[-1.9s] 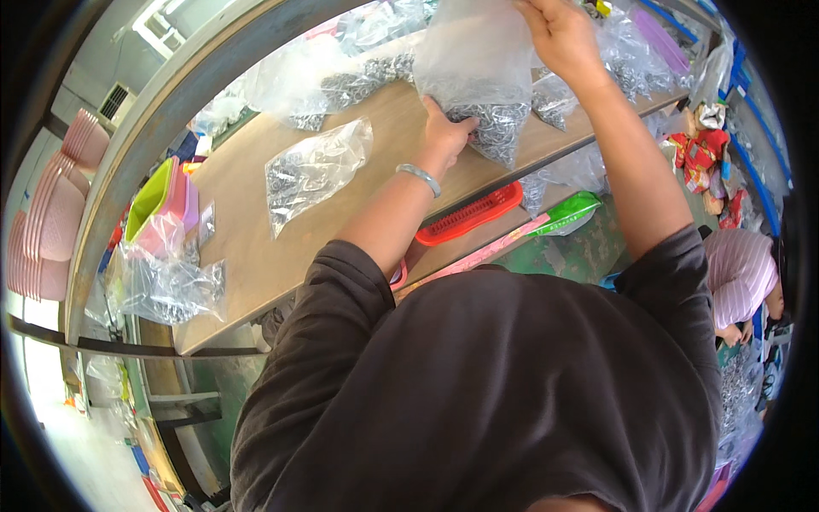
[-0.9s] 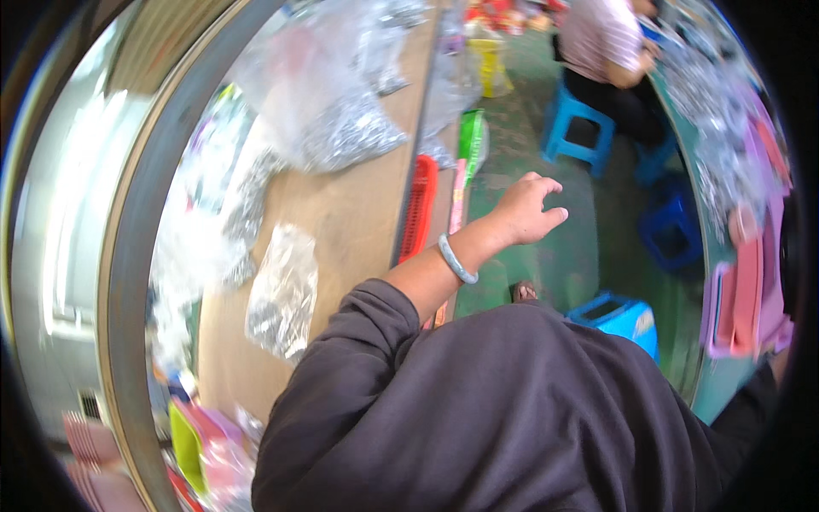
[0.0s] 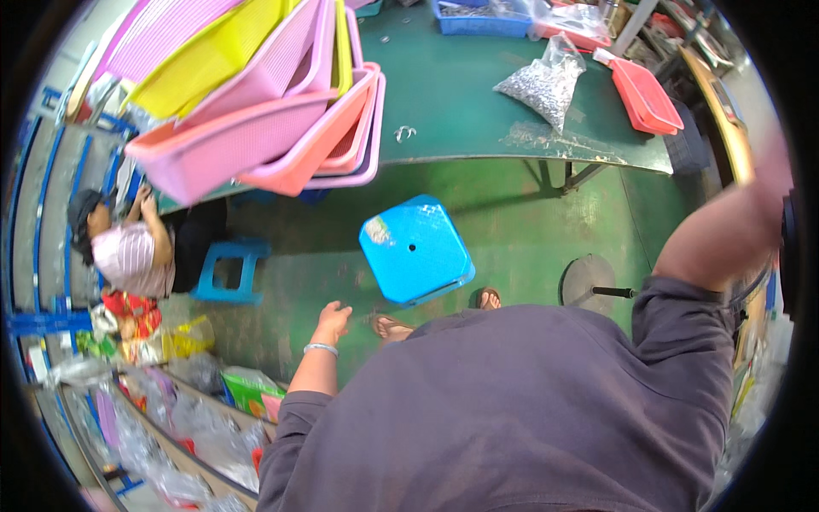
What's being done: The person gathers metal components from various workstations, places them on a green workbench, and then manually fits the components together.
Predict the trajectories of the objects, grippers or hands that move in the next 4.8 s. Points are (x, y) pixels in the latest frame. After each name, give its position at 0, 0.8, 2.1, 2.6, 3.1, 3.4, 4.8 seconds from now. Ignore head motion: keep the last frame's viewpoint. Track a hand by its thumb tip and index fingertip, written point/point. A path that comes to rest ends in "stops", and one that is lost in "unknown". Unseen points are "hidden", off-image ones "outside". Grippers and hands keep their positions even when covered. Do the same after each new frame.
blue plastic stool: (415, 250) (443, 262) (470, 219) (470, 219) hidden hidden hidden
clear plastic bag: (545, 84) (545, 84) (542, 88) (550, 83) (548, 81) (546, 71) (538, 35)
small cluster of curved metal pieces: (404, 133) (404, 133) (404, 132) (489, 109) (497, 113) stops
left hand: (351, 307)/(339, 302) (405, 232)/(403, 236) (409, 136)/(390, 125) (485, 111)/(479, 98) (489, 93)/(484, 89) (487, 94)/(482, 92) (501, 7)/(492, 10)
right hand: (703, 70)/(689, 43) (551, 136)/(570, 117) (561, 130)/(567, 126) (551, 129)/(562, 131) (557, 128)/(563, 135) (561, 89)/(566, 98) (576, 11)/(577, 14)

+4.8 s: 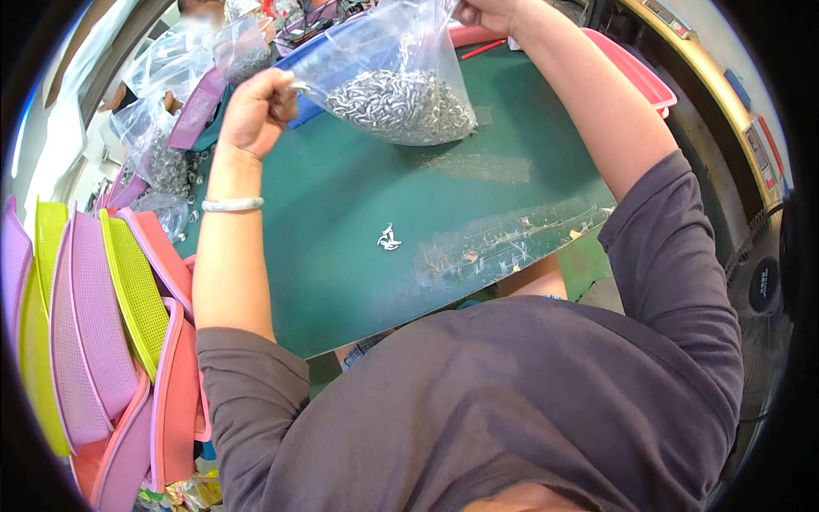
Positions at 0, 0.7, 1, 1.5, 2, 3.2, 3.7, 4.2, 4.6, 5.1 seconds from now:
clear plastic bag: (390, 74) (377, 53) (354, 63) (268, 183) (275, 213) (284, 73) (265, 58) (262, 111) stops
left hand: (291, 75)/(277, 92) (271, 93)/(311, 106) (282, 130)/(321, 134) (207, 255)/(201, 238) (313, 274)/(273, 255) (287, 101)/(296, 97) (293, 71)/(283, 69) unknown
right hand: outside outside outside (331, 261)/(326, 256) (362, 319)/(351, 305) (503, 240)/(501, 231) (504, 236)/(502, 227) (496, 228)/(494, 220) (499, 224)/(496, 216) (482, 232)/(487, 225)

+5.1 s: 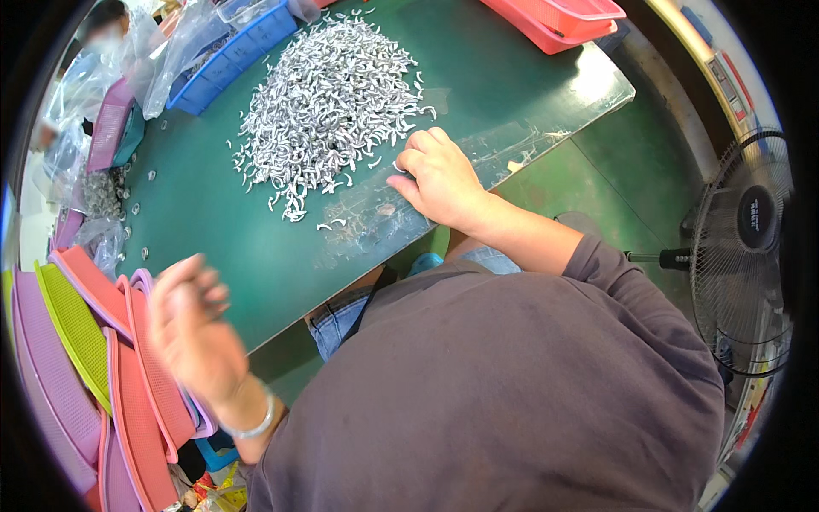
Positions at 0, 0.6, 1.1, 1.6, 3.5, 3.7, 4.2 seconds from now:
handful of curved silver metal pieces: hidden (310, 205) (305, 206) (313, 213) (319, 216) (319, 217) (297, 220)
left hand: (168, 304)/(179, 267) (309, 208)/(316, 201) (297, 214)/(298, 203) (306, 223)/(305, 211) (317, 229)/(316, 219) (314, 228)/(318, 222) (293, 226)/(299, 227)
right hand: (399, 180)/(405, 171) (322, 202)/(318, 199) (322, 211)/(314, 201) (327, 215)/(320, 210) (329, 211)/(323, 209) (329, 209)/(322, 207) (336, 208)/(330, 201)

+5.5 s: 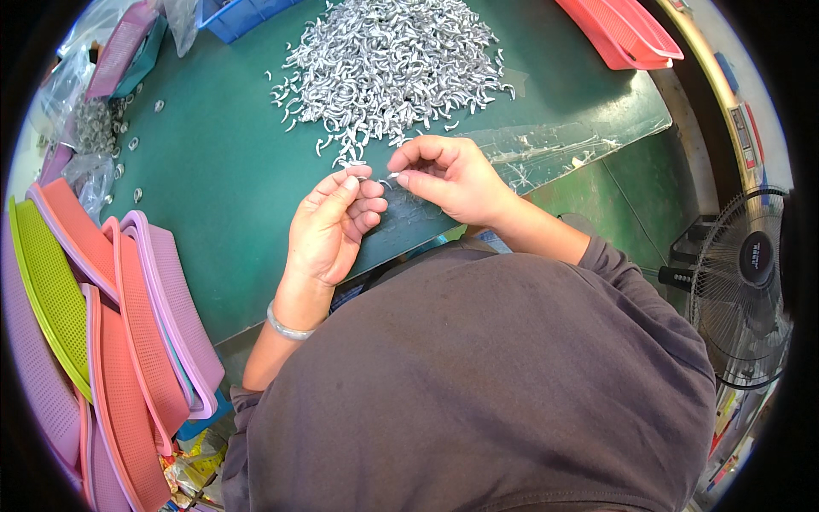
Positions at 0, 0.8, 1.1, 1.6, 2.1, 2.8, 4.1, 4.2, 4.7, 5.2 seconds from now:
handful of curved silver metal pieces: (354, 183) (376, 192) (384, 181) (382, 181) (365, 194) (377, 184) (342, 196) (345, 198) (372, 183) (363, 183)
left hand: (350, 178)/(365, 172) (362, 184)/(371, 178) (370, 188)/(375, 176) (372, 189)/(376, 178) (370, 191)/(366, 163) (376, 190)/(375, 178) (358, 194)/(357, 179) (368, 197)/(366, 179) (371, 183)/(368, 176) (362, 183)/(361, 177)
right hand: (401, 180)/(393, 169) (394, 178)/(381, 137) (393, 182)/(381, 140) (391, 185)/(381, 141) (395, 179)/(384, 139) (393, 188)/(369, 143) (396, 182)/(395, 177) (393, 178)/(393, 176) (401, 147)/(392, 138) (409, 156)/(394, 145)

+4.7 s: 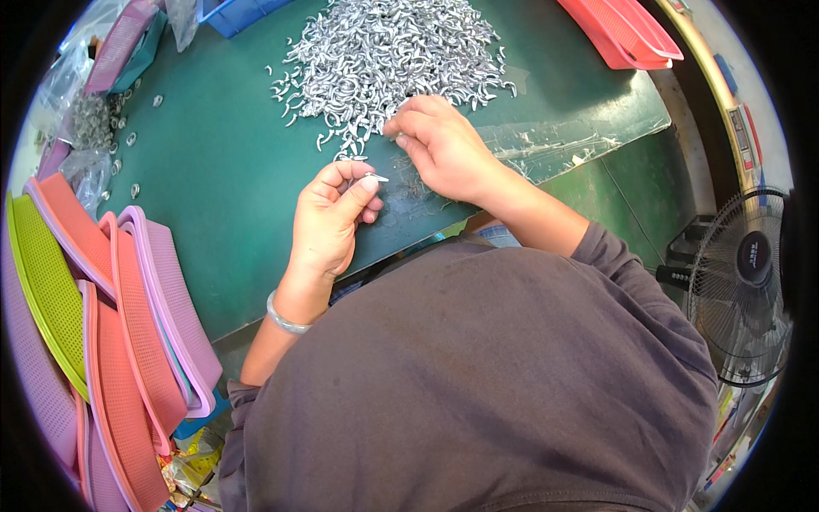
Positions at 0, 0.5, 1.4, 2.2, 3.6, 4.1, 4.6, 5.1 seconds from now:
handful of curved silver metal pieces: (374, 178) (364, 178) (386, 164) (381, 164) (354, 194) (347, 204) (343, 185) (362, 174)
left hand: (372, 179)/(370, 171) (363, 178)/(362, 172) (376, 169)/(379, 164) (372, 167)/(372, 176) (350, 177)/(354, 168) (349, 178)/(354, 169) (365, 177)/(363, 161) (371, 172)/(368, 162)
right hand: (402, 142)/(393, 134) (410, 151)/(396, 140) (399, 156)/(386, 126) (396, 165)/(379, 132) (397, 154)/(392, 141) (389, 153)/(389, 150) (384, 154)/(384, 152) (402, 144)/(394, 143)

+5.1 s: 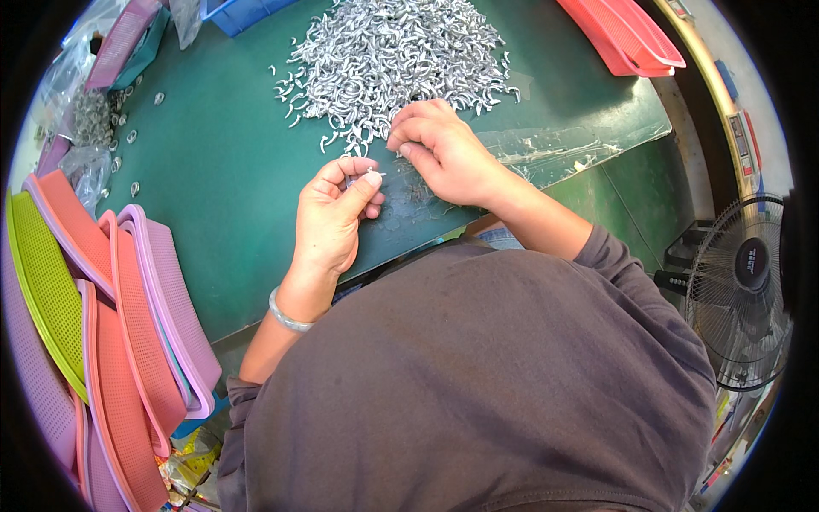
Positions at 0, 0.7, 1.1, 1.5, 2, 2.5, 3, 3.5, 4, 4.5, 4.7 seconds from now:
handful of curved silver metal pieces: (366, 177) (349, 178) (360, 150) (359, 156) (337, 169) (357, 182) (358, 180) (359, 179) (354, 177) (361, 184) (359, 184)
left hand: (375, 175)/(373, 165) (351, 169)/(358, 151) (357, 142)/(363, 136) (356, 150)/(363, 144) (342, 139)/(356, 140) (368, 154)/(376, 163) (369, 154)/(376, 163) (368, 158)/(378, 155) (362, 159)/(371, 150) (372, 154)/(379, 163) (372, 156)/(372, 158)
right hand: (407, 148)/(399, 146) (421, 152)/(413, 144) (415, 164)/(405, 157) (415, 162)/(407, 149) (400, 154)/(395, 148) (396, 162)/(379, 129) (415, 144)/(409, 137) (413, 141)/(411, 136) (408, 142)/(410, 139) (394, 155)/(391, 145) (405, 150)/(402, 137)

